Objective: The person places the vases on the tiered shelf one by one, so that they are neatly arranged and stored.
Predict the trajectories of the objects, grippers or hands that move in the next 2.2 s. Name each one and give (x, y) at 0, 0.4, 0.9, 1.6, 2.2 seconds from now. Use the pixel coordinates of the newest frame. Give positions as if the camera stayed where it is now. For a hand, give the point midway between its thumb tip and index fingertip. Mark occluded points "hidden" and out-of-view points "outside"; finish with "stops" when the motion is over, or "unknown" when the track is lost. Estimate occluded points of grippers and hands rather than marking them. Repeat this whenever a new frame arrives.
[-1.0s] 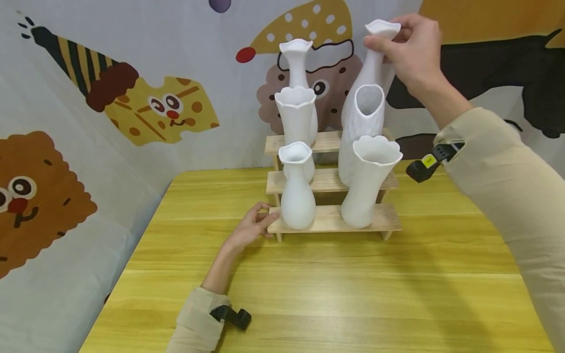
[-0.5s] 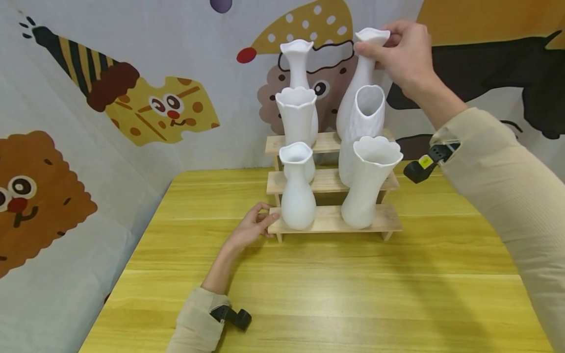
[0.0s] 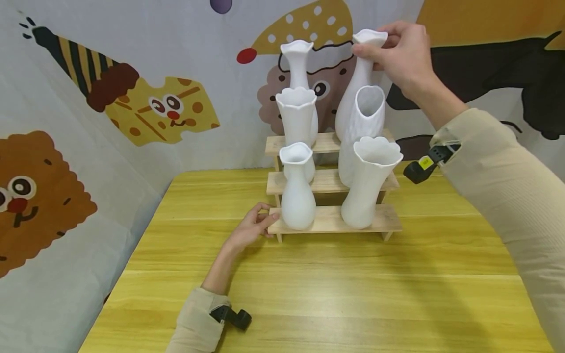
tall white vase with narrow neck and flared rim: (360, 79) (363, 78) (373, 77) (379, 78) (380, 81)
right hand: (368, 39) (372, 40) (381, 40) (385, 48) (384, 58)

